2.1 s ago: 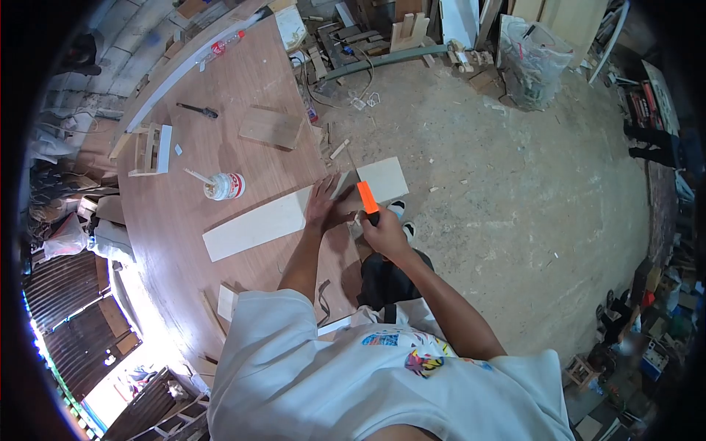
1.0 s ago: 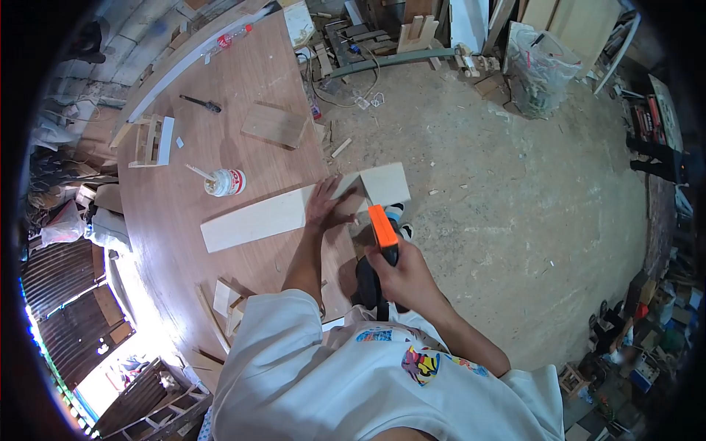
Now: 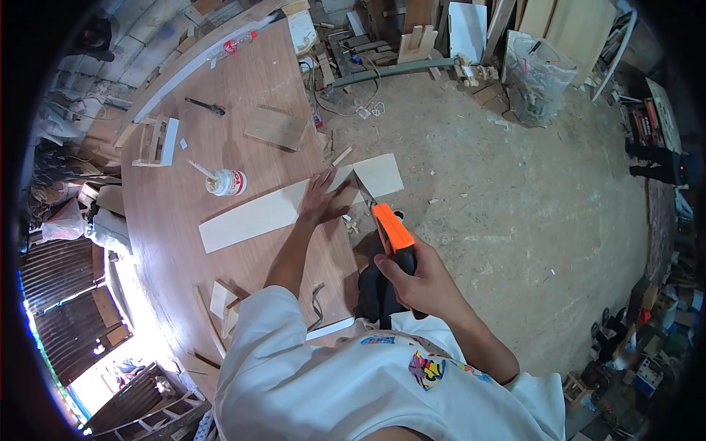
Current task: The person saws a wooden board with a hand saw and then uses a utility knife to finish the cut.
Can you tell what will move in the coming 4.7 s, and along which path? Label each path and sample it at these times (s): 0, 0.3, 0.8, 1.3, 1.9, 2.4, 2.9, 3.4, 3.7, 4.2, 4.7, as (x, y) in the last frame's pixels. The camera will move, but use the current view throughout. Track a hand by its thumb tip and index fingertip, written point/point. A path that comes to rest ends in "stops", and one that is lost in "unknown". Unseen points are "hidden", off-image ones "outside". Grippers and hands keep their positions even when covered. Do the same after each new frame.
hand saw with orange and black handle: (386, 218) (381, 224) (386, 230) (384, 231) (373, 209) (367, 199) (364, 193) (378, 217) (377, 228) (370, 205) (366, 201)
left hand: (346, 209)/(349, 181) (350, 197)/(338, 167) (352, 194)/(338, 168) (353, 208)/(340, 171) (352, 217)/(345, 178) (355, 218)/(346, 180) (354, 216)/(347, 179) (356, 221)/(349, 182) (354, 219)/(346, 181) (355, 215)/(347, 178) (356, 213)/(346, 176)
right hand: (381, 261)/(383, 252) (372, 271)/(376, 256) (381, 276)/(388, 259) (384, 281)/(390, 264) (371, 243)/(373, 229) (365, 227)/(369, 217) (361, 216)/(365, 211) (379, 256)/(381, 242) (378, 274)/(382, 260) (369, 240)/(369, 221) (364, 235)/(365, 226)

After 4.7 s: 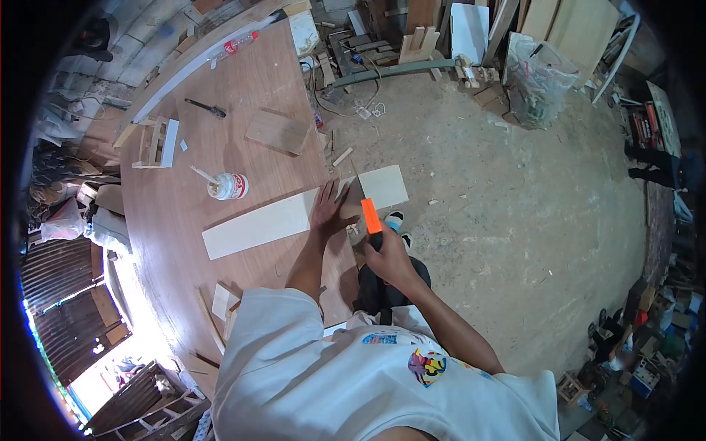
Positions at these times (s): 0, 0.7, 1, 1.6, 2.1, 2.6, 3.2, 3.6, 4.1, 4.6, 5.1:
hand saw with orange and black handle: (370, 211) (380, 227) (369, 205) (371, 207) (372, 206) (369, 203) (375, 206) (371, 201) (392, 240) (386, 221) (378, 210)
right hand: (368, 244)/(369, 234) (380, 269)/(379, 247) (369, 240)/(371, 230) (370, 239)/(371, 231) (371, 240)/(372, 225) (369, 237)/(369, 219) (374, 239)/(377, 229) (367, 226)/(369, 214) (392, 283)/(391, 264) (385, 259)/(386, 242) (377, 246)/(378, 235)

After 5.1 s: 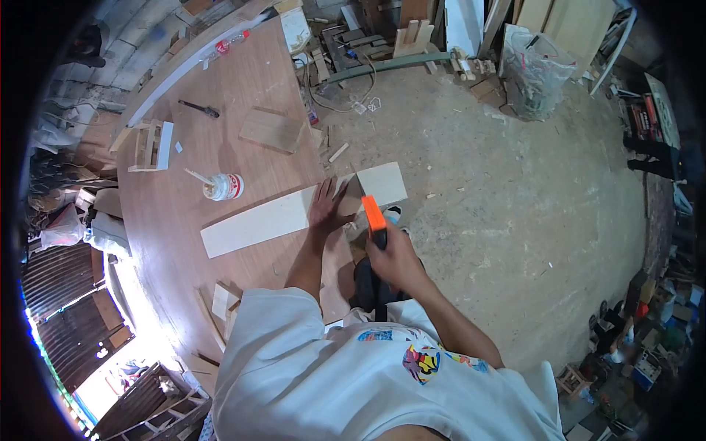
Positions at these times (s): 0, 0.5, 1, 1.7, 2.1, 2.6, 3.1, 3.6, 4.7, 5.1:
hand saw with orange and black handle: (372, 207) (363, 192) (363, 190) (373, 228) (379, 245) (380, 224) (365, 196) (374, 209) (375, 215) (371, 214)
right hand: (371, 244)/(373, 233) (365, 221)/(364, 205) (362, 210)/(361, 205) (372, 271)/(372, 259) (380, 299)/(379, 287) (380, 268)/(384, 262) (362, 223)/(361, 213) (374, 247)/(375, 235) (374, 252)/(375, 235) (372, 252)/(373, 244)

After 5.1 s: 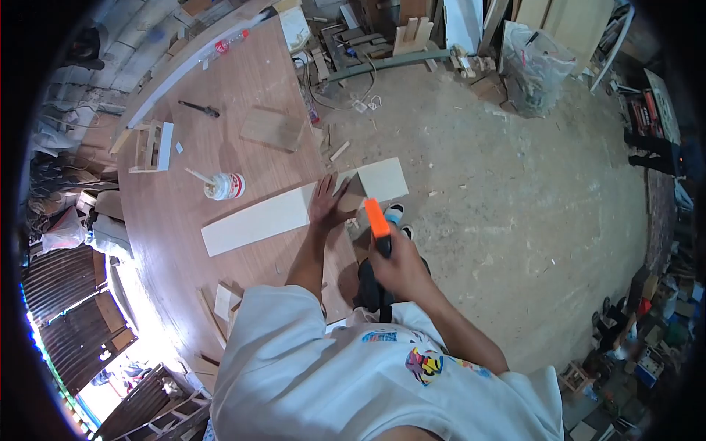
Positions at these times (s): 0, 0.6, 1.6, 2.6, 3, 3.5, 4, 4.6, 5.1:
hand saw with orange and black handle: (374, 211) (377, 211) (382, 206) (389, 223) (403, 234) (389, 208) (393, 204) (392, 211) (393, 211)
right hand: (375, 249)/(377, 241) (378, 249)/(380, 242) (379, 240)/(382, 235) (389, 273)/(390, 259) (405, 297)/(401, 275) (391, 252)/(394, 245) (394, 250)/(390, 231) (394, 254)/(396, 249) (396, 259)/(394, 244)

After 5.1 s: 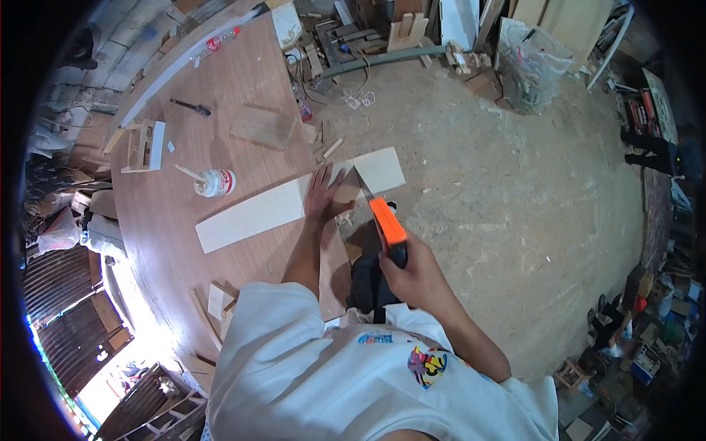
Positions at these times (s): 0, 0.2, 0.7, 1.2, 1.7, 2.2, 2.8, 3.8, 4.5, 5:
hand saw with orange and black handle: (382, 212) (379, 207) (383, 214) (382, 211) (381, 214) (379, 204) (376, 205) (369, 192) (372, 202) (367, 192)
right hand: (385, 261)/(382, 245) (378, 247)/(380, 238) (383, 258)/(382, 235) (382, 250)/(383, 243) (381, 257)/(383, 249) (381, 243)/(382, 232) (379, 247)/(379, 235) (370, 222)/(372, 213) (374, 239)/(375, 233) (366, 224)/(369, 217)

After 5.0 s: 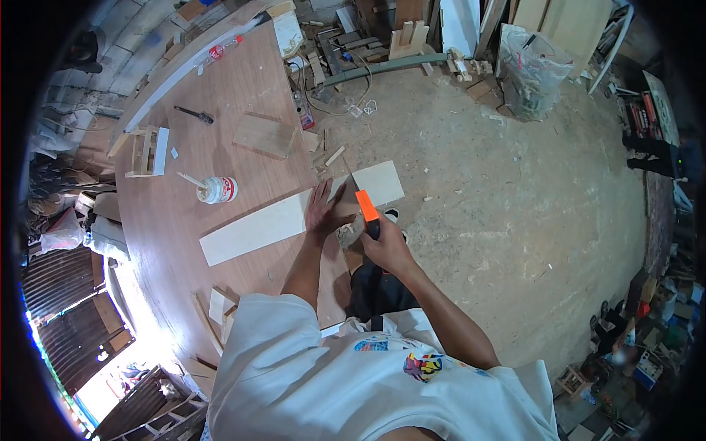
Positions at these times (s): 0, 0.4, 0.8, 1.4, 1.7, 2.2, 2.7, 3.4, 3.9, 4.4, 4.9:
hand saw with orange and black handle: (364, 202) (371, 209) (369, 212) (365, 198) (376, 218) (374, 218) (337, 198) (318, 201) (322, 221) stops
long pale wooden board: (299, 212) (299, 214) (297, 212) (296, 210) (295, 210) (297, 210) (284, 203) (275, 205) stops
left hand: (352, 219)/(345, 185) (354, 226)/(351, 189) (353, 217)/(347, 184) (350, 215)/(345, 180) (351, 216)/(346, 182) (343, 195)/(334, 174) (305, 176)/(300, 168) (314, 179)/(307, 169) (311, 180)/(310, 169) stops
right hand: (363, 233)/(366, 227) (367, 241)/(369, 232) (368, 253)/(371, 241) (365, 227)/(366, 220) (381, 259)/(381, 248) (375, 259)/(376, 250) (334, 231)/(337, 225) (315, 235)/(318, 229) (320, 262)/(321, 248) (327, 258)/(326, 238) (324, 259)/(322, 243)

